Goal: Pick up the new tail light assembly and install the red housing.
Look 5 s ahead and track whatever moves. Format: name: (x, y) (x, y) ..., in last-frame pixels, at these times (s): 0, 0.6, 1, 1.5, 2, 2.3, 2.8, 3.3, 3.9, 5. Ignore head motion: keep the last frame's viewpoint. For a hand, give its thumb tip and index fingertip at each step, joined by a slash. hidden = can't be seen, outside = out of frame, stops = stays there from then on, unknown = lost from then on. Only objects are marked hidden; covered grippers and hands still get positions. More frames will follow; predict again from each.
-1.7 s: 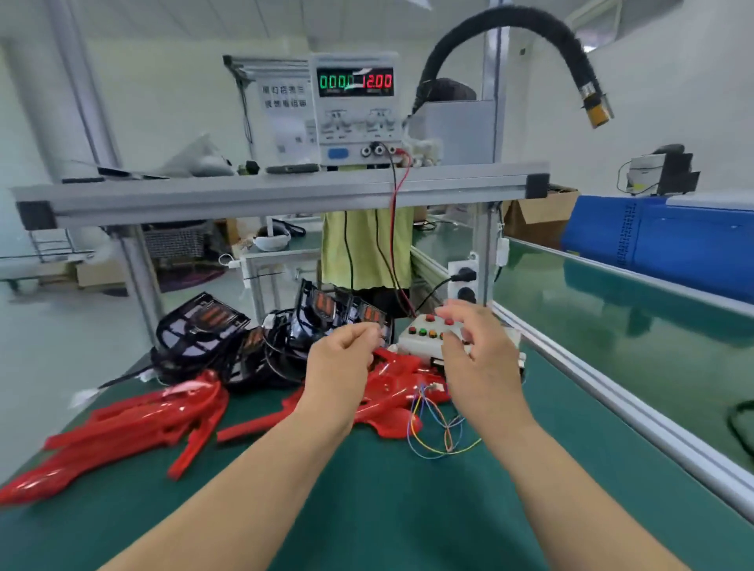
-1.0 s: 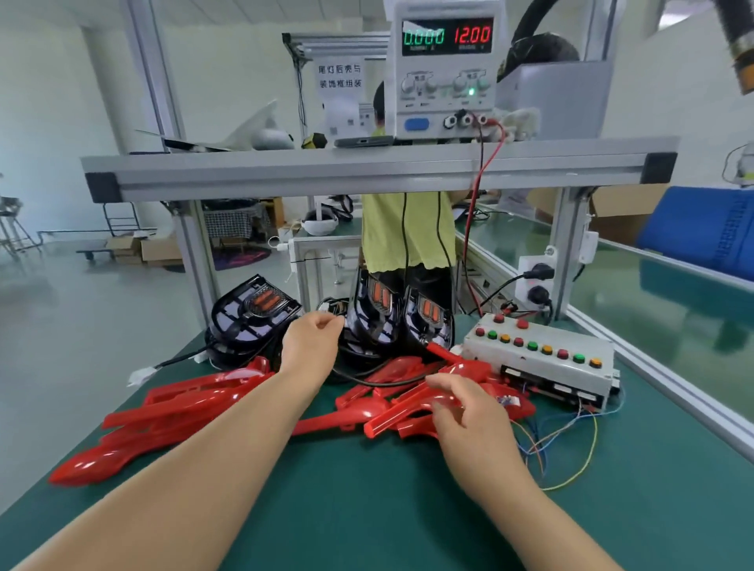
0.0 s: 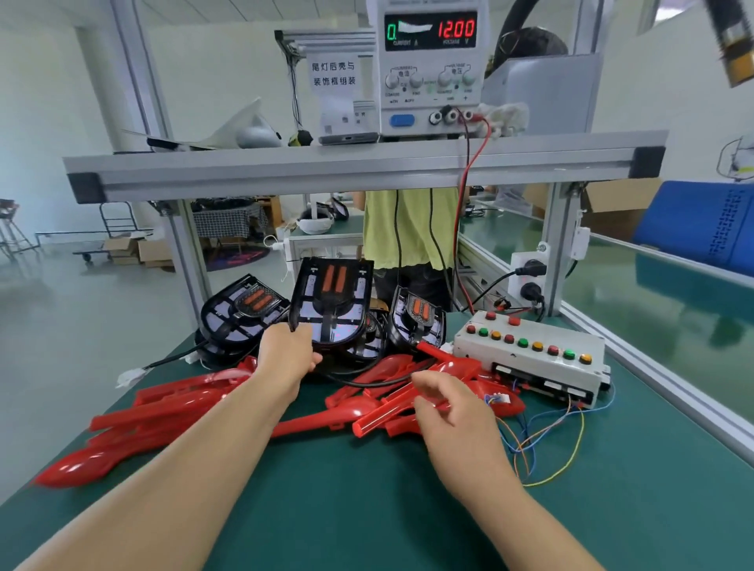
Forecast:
black tail light assembly with cable: (331, 303) (448, 371) (434, 380) (432, 384) (433, 380) (434, 391) (420, 447) (399, 416) (397, 414) (414, 421)
red curved housing piece: (324, 418) (324, 418) (324, 418) (324, 418) (324, 418) (324, 418) hidden hidden hidden (308, 366)
left hand: (300, 329)/(306, 335) (407, 389)/(408, 419) (345, 350)/(327, 338) (381, 358)/(376, 347) (364, 308)/(354, 317) (358, 345)/(348, 357) (329, 354)/(369, 422) (343, 375)/(377, 394) (319, 417)/(328, 417) (304, 390)/(303, 378)
right hand: (416, 397)/(407, 373) (477, 351)/(438, 347) (464, 358)/(430, 349) (463, 360)/(426, 353) (476, 351)/(428, 346) (476, 354)/(424, 357) (438, 388)/(404, 401) (465, 358)/(415, 376) (458, 366)/(422, 374) (470, 370)/(443, 377)

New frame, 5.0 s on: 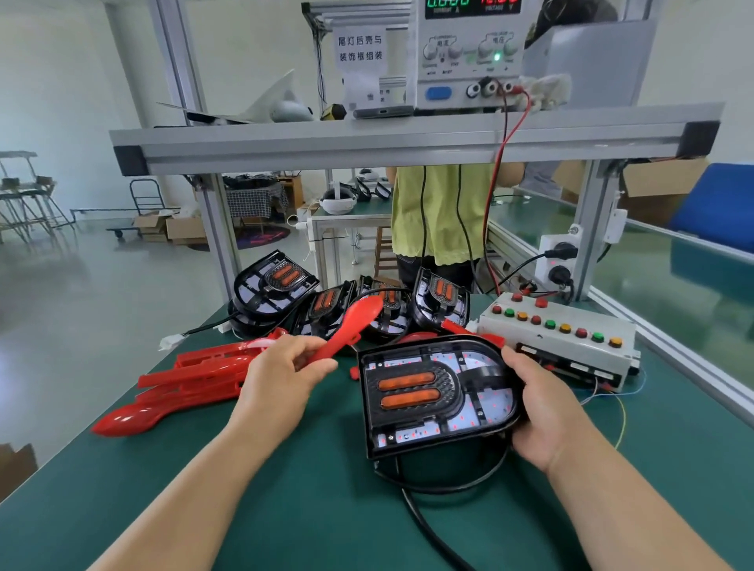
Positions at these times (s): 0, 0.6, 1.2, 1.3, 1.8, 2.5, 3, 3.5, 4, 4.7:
black tail light assembly with cable: (439, 393) (427, 381) (425, 379) (426, 380) (428, 381) (427, 381) (426, 382) (432, 373) stops
red curved housing piece: (342, 334) (438, 391) (441, 401) (442, 402) (443, 403) (443, 403) (439, 403) (431, 399) (432, 398) (432, 405)
left hand: (334, 360)/(334, 348) (398, 403)/(421, 375) (405, 413)/(423, 383) (406, 414)/(424, 385) (403, 414)/(423, 389) (406, 413)/(426, 387) (406, 418)/(427, 399) (405, 391)/(405, 348) (384, 392)/(395, 417) (390, 405)/(397, 415)
right hand: (496, 347)/(469, 353) (494, 346)/(454, 355) (494, 347)/(455, 356) (495, 347)/(456, 356) (496, 348)/(459, 356) (495, 347)/(456, 354) (485, 353)/(450, 356) (453, 379)/(458, 345) stops

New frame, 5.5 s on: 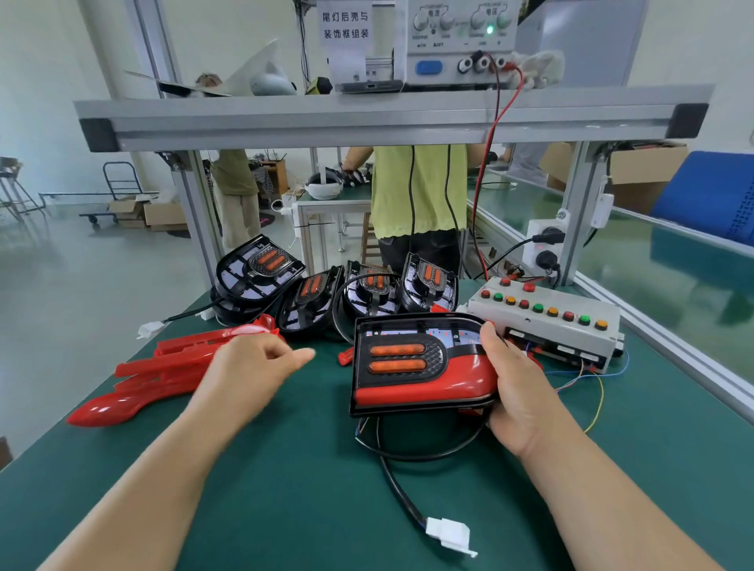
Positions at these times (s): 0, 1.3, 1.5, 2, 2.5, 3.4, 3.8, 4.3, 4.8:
black tail light assembly with cable: (424, 363) (416, 386) (415, 387) (412, 386) (412, 386) (413, 388) (408, 391) (417, 385) (415, 388)
red curved housing piece: (426, 390) (426, 412) (425, 412) (422, 412) stops
red curved housing piece: (266, 333) (381, 313) (397, 323) (418, 337) (420, 340) (425, 343) (421, 350) (417, 345) (413, 348)
left hand: (315, 346)/(290, 372) (357, 332)/(374, 301) (370, 333)/(393, 305) (389, 337)/(402, 317) (386, 341)/(401, 319) (383, 350)/(398, 321) (391, 352)/(406, 330) (360, 331)/(396, 348) (368, 339)/(395, 352)
right hand: (477, 323)/(452, 327) (478, 324)/(446, 332) (473, 326)/(447, 335) (476, 323)/(443, 332) (475, 324)/(442, 333) (473, 323)/(438, 336) (436, 364)/(432, 338) (446, 359)/(441, 340) (448, 354)/(440, 338)

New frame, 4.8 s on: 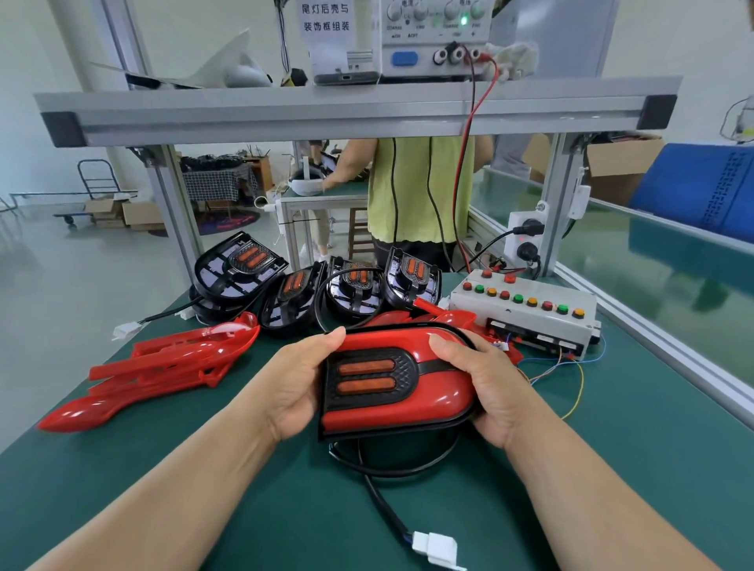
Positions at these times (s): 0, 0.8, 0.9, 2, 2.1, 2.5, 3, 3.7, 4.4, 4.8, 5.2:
left hand: (348, 333)/(377, 345) (355, 347)/(369, 329) (353, 341)/(366, 323) (353, 343)/(367, 327) (353, 343)/(366, 327) (354, 342)/(369, 326) (357, 347)/(372, 330) (338, 325)/(361, 350) (352, 337)/(379, 351) (355, 341)/(374, 345) (342, 329)/(371, 344)
right hand: (427, 346)/(420, 330) (430, 327)/(415, 327) (453, 305)/(417, 323) (463, 314)/(430, 324) (462, 315)/(428, 325) (458, 317)/(431, 330) (457, 314)/(425, 332) (427, 347)/(420, 333) (426, 350)/(419, 334) (428, 351)/(423, 332) (429, 343)/(420, 334)

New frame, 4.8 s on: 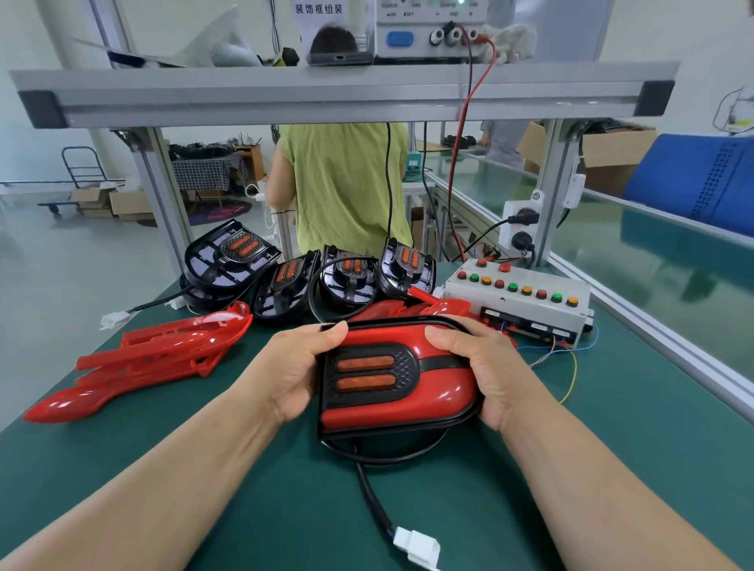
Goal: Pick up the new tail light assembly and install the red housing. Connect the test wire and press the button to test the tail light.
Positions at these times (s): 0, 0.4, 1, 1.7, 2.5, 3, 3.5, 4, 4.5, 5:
black tail light assembly with cable: (398, 376) (393, 370) (393, 369) (402, 352) (392, 382) (392, 387) (405, 392) stops
red curved housing piece: (402, 407) (395, 400) (397, 398) (401, 380) (398, 413) (398, 420) (407, 424) stops
red curved housing piece: (395, 336) (389, 331) (390, 330) (406, 319) (387, 339) (397, 340) (412, 346) stops
multicolored test wire with white connector: (542, 359) (542, 359) (542, 359) (542, 359) (542, 359) (542, 359) (542, 359) (513, 364) (520, 316) (459, 313)
left hand: (350, 330)/(369, 334) (337, 317)/(366, 333) (338, 321)/(357, 334) (367, 522)/(392, 504) (282, 277)/(292, 284) (355, 287)/(369, 303) (370, 296)/(380, 308) (371, 297)/(381, 312) (391, 302)/(400, 315) (402, 313)/(411, 333)
right hand: (424, 338)/(418, 320) (424, 331)/(415, 322) (423, 338)/(417, 322) (437, 326)/(426, 316) (420, 342)/(403, 330) (419, 339)/(412, 334) (498, 304)/(491, 295) (496, 346)/(505, 358) (530, 304)/(520, 278) (446, 320)/(429, 299)

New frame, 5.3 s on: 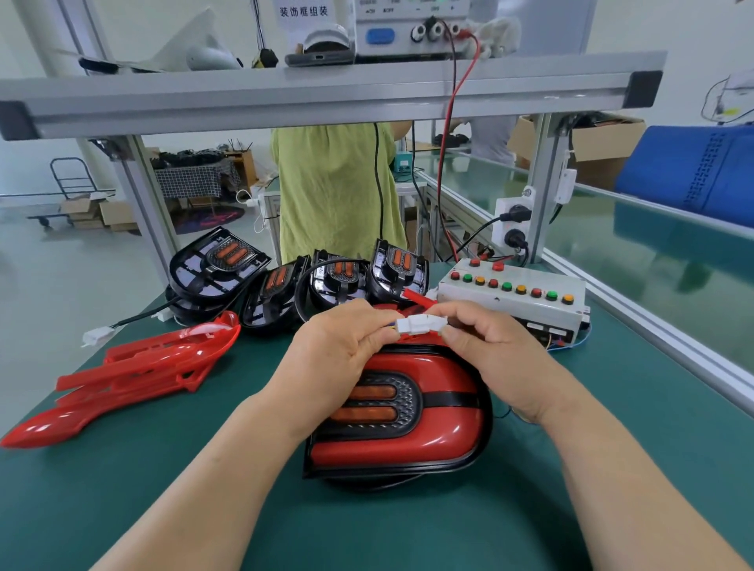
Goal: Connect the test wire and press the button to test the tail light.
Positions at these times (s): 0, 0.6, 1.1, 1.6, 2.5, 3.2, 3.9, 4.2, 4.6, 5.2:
black tail light assembly with cable: (397, 411) (397, 411) (394, 401) (436, 407) (451, 407) stops
red curved housing piece: (399, 446) (399, 446) (395, 435) (436, 443) (452, 440) stops
red curved housing piece: (406, 365) (406, 365) (400, 363) (437, 368) (464, 372) stops
multicolored test wire with white connector: (448, 326) (445, 328) (452, 323) (471, 311) (452, 333) (487, 311) (507, 327) (504, 327) stops
left hand: (393, 326)/(407, 323) (394, 329)/(416, 308) (331, 312)/(356, 330) (363, 310)/(375, 322) (421, 329)/(425, 318) (384, 279)/(410, 296) (428, 282)/(456, 268) (425, 283)/(460, 257) (428, 284)/(462, 257) (441, 278)/(483, 252)
right hand: (435, 326)/(416, 313) (429, 339)/(422, 315) (439, 329)/(433, 315) (460, 317)/(451, 300) (434, 338)/(424, 325) (476, 310)/(464, 318) (493, 335)/(493, 334) (488, 335)/(493, 335) (485, 333)/(487, 334) (485, 335)/(487, 334)

